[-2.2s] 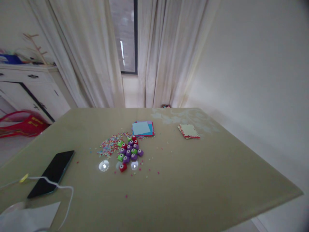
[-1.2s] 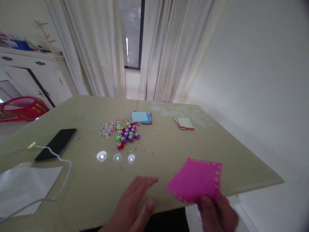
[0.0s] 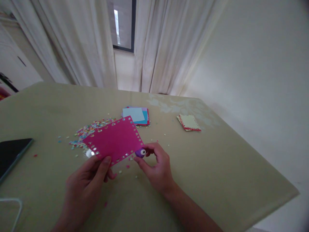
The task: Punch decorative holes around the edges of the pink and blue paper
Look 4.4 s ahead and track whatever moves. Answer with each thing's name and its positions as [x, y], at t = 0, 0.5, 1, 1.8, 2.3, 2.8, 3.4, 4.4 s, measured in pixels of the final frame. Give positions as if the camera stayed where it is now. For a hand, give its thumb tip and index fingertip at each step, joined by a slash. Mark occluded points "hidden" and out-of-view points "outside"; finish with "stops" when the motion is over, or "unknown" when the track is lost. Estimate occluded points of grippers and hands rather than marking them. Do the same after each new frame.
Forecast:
pink paper with punched edges: [115, 140] [118, 145] [117, 144] [126, 150] [125, 149] [124, 148] [125, 149] [125, 151]
left hand: [112, 158]/[110, 163] [113, 160]/[112, 167] [117, 163]/[115, 168] [123, 166]/[122, 172] [123, 164]/[123, 168] [124, 163]/[124, 168] [124, 164]/[124, 169] [124, 165]/[125, 170]
right hand: [137, 157]/[142, 149] [136, 157]/[144, 151] [135, 158]/[143, 150] [143, 148]/[146, 148] [140, 151]/[138, 149] stops

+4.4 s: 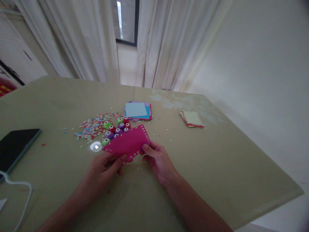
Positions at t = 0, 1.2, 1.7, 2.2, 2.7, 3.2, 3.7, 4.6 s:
pink paper with punched edges: [128, 143] [78, 118] [95, 128] [105, 133] [108, 135] [105, 134] [107, 136] [118, 139]
purple craft punch: [144, 150] [151, 141] [154, 141] stops
red craft punch: hidden [106, 158] [114, 166] [143, 145] [139, 150] [138, 152] [138, 154] [140, 147]
left hand: [127, 156]/[128, 162] [80, 136]/[89, 145] [90, 144]/[95, 159] [97, 151]/[103, 160] [101, 152]/[106, 161] [100, 151]/[106, 161] [101, 153]/[107, 163] [110, 151]/[112, 163]
right hand: [142, 145]/[141, 146] [144, 141]/[144, 133] [114, 163]/[112, 160] [139, 143]/[146, 140] [133, 148]/[141, 145] [134, 150]/[142, 149] [133, 150]/[141, 152] [134, 146]/[143, 144]

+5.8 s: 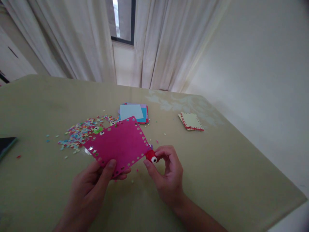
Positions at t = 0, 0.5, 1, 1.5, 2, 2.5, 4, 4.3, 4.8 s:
pink paper with punched edges: [119, 145] [118, 144] [117, 145] [120, 150] [122, 150] [123, 150] [124, 152] stops
left hand: [120, 161]/[120, 164] [119, 160]/[119, 163] [120, 162]/[120, 167] [119, 165]/[121, 170] [120, 166]/[123, 170] [120, 167]/[123, 172] [127, 166]/[123, 178] [127, 167]/[124, 178] [127, 168]/[122, 180]
right hand: [148, 160]/[155, 158] [148, 160]/[155, 157] [147, 161]/[154, 158] [147, 160]/[153, 158] [146, 160]/[153, 159] [147, 159]/[152, 158] [148, 151]/[150, 150] [144, 156]/[144, 150] [143, 159]/[142, 159]

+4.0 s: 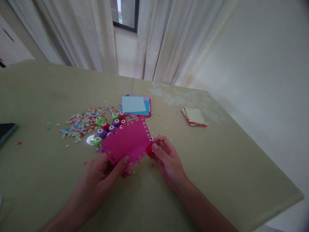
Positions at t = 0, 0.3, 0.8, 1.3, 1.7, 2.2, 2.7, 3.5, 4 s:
pink paper with punched edges: [127, 144] [129, 143] [128, 144] [128, 143] [129, 144] [129, 145] [129, 145] [120, 137] [119, 136]
left hand: [130, 158]/[126, 169] [130, 159]/[127, 169] [130, 159]/[125, 171] [131, 160]/[127, 172] [131, 160]/[128, 173] [132, 160]/[128, 173] [131, 161]/[129, 170] [125, 153]/[121, 164] [124, 152]/[120, 164]
right hand: [152, 144]/[154, 143] [148, 149]/[147, 143] [147, 151]/[145, 151] [147, 150]/[146, 152] [147, 149]/[146, 152] [146, 149]/[148, 153] [146, 149]/[149, 153] [152, 145]/[150, 146] [146, 154]/[147, 147]

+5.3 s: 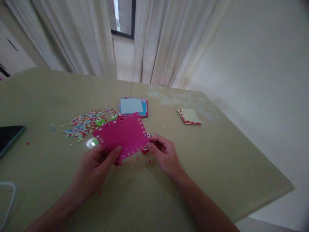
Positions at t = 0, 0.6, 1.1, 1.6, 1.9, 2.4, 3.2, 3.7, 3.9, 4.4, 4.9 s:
pink paper with punched edges: [123, 136] [122, 135] [123, 136] [122, 144] [122, 150] [123, 153] [125, 161] [128, 156] [127, 157] [132, 148] [135, 143]
left hand: [122, 148]/[119, 155] [121, 147]/[119, 153] [122, 147]/[119, 155] [122, 148]/[108, 130] [133, 163]/[135, 158] [135, 161]/[133, 160] [136, 162]/[136, 168] [127, 154]/[127, 160] [122, 152]/[124, 160] [109, 157]/[112, 164] [123, 149]/[121, 152]
right hand: [146, 143]/[146, 144] [150, 142]/[147, 147] [150, 147]/[147, 146] [143, 154]/[144, 154] [138, 159]/[138, 161] [139, 163]/[136, 165] [138, 166]/[138, 167] [143, 150]/[144, 152] [137, 155]/[142, 158] [143, 147]/[135, 150] [144, 144]/[148, 146]

